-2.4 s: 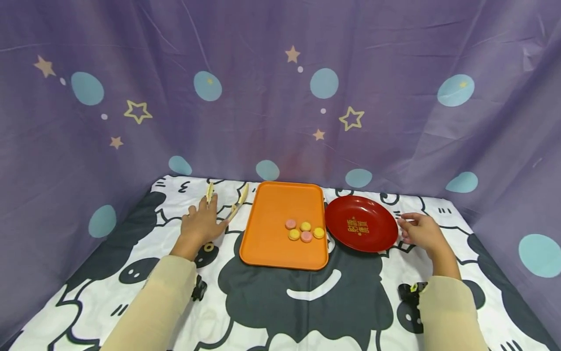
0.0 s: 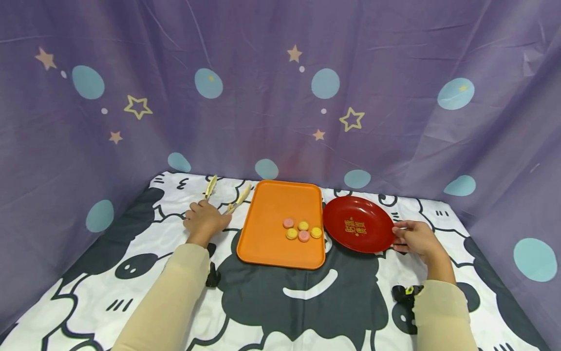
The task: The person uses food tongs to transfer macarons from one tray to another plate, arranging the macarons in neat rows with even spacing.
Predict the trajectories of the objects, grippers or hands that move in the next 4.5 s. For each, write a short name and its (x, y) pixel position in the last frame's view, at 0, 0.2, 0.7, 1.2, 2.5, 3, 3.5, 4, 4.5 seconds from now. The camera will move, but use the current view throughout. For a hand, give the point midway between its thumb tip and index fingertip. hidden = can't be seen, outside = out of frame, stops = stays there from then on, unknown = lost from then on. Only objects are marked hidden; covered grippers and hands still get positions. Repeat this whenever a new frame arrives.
yellow-tipped metal tongs: (218, 206) (217, 202) (223, 195) (231, 192) (247, 221) (245, 224) (247, 225) stops
left hand: (208, 211) (208, 208) (213, 200) (224, 197) (236, 226) (234, 226) (238, 226) stops

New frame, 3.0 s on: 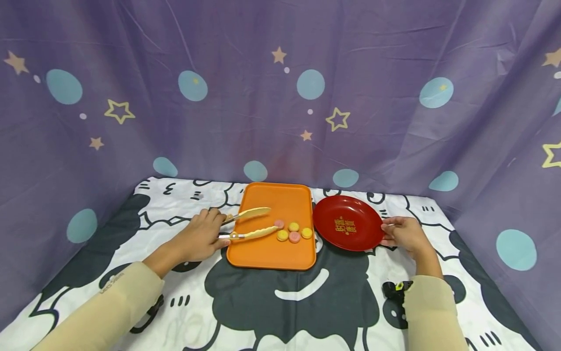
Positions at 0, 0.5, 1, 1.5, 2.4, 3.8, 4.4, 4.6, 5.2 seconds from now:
yellow-tipped metal tongs: (234, 227) (237, 228) (240, 226) (240, 226) (242, 225) (261, 209) (276, 205) (282, 205) (289, 203)
pink macaron: (280, 223) (280, 223) (280, 223) (278, 222) (280, 221) (301, 205) (316, 202) (321, 200) (337, 218)
left hand: (223, 230) (227, 230) (229, 230) (229, 230) (231, 229) (252, 212) (266, 208) (271, 207) (279, 206)

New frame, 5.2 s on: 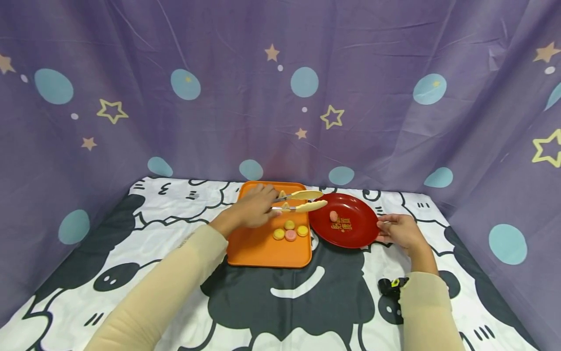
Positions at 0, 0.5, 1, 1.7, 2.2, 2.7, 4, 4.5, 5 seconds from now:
yellow-tipped metal tongs: (285, 202) (282, 202) (274, 206) (257, 216) (244, 223) (239, 226) (238, 232) (240, 227) (247, 222)
pink macaron: (333, 215) (342, 233) stops
yellow macaron: (278, 234) (278, 234) (278, 234) (278, 234) (278, 234) (278, 234) (277, 233) (280, 226) (289, 222)
left hand: (274, 205) (273, 205) (264, 209) (247, 218) (235, 224) (229, 229) (227, 235) (228, 230) (237, 225)

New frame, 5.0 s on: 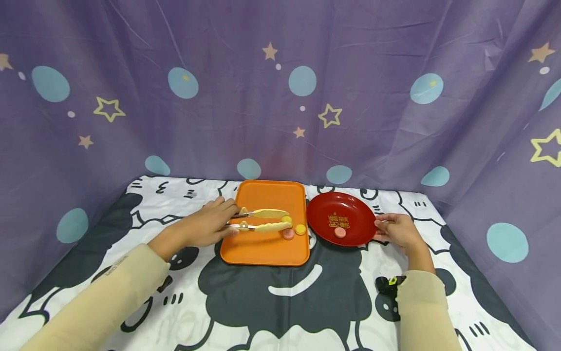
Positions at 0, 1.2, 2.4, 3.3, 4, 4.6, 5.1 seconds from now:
yellow-tipped metal tongs: (245, 220) (277, 213) (297, 211) (301, 212) (304, 214) (302, 210) (289, 200)
yellow macaron: (287, 220) (316, 213) (330, 222) (331, 225) (335, 229) stops
left hand: (235, 224) (266, 215) (287, 212) (291, 212) (293, 216) (290, 211) (278, 202)

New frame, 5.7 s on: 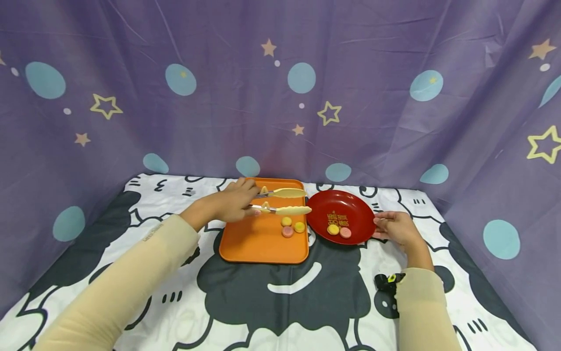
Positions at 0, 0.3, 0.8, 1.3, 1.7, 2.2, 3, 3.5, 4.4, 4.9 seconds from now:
yellow-tipped metal tongs: (266, 201) (255, 203) (246, 211) (245, 215) (247, 217) (248, 217) (245, 212) (250, 207) (277, 201) (287, 202)
yellow macaron: (287, 221) (287, 221) (287, 221) (287, 221) (287, 221) (287, 220) (284, 213) (291, 208) (319, 202) (329, 203)
left hand: (256, 203) (246, 205) (238, 212) (236, 216) (237, 218) (239, 219) (236, 215) (241, 210) (267, 203) (278, 204)

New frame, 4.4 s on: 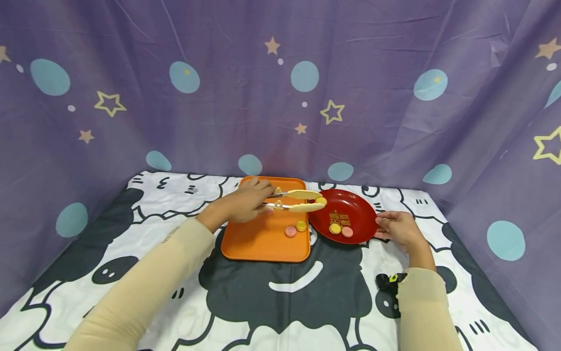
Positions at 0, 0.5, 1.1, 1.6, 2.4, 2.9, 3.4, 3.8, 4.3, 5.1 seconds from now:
yellow-tipped metal tongs: (279, 200) (289, 201) (295, 202) (299, 203) (301, 205) (298, 202) (286, 200) (274, 205) (262, 212) (250, 221)
yellow macaron: (321, 201) (331, 202) (333, 207) (333, 212) (333, 216) stops
left hand: (269, 202) (280, 203) (285, 204) (289, 203) (289, 205) (287, 203) (276, 202) (264, 205) (252, 213) (240, 221)

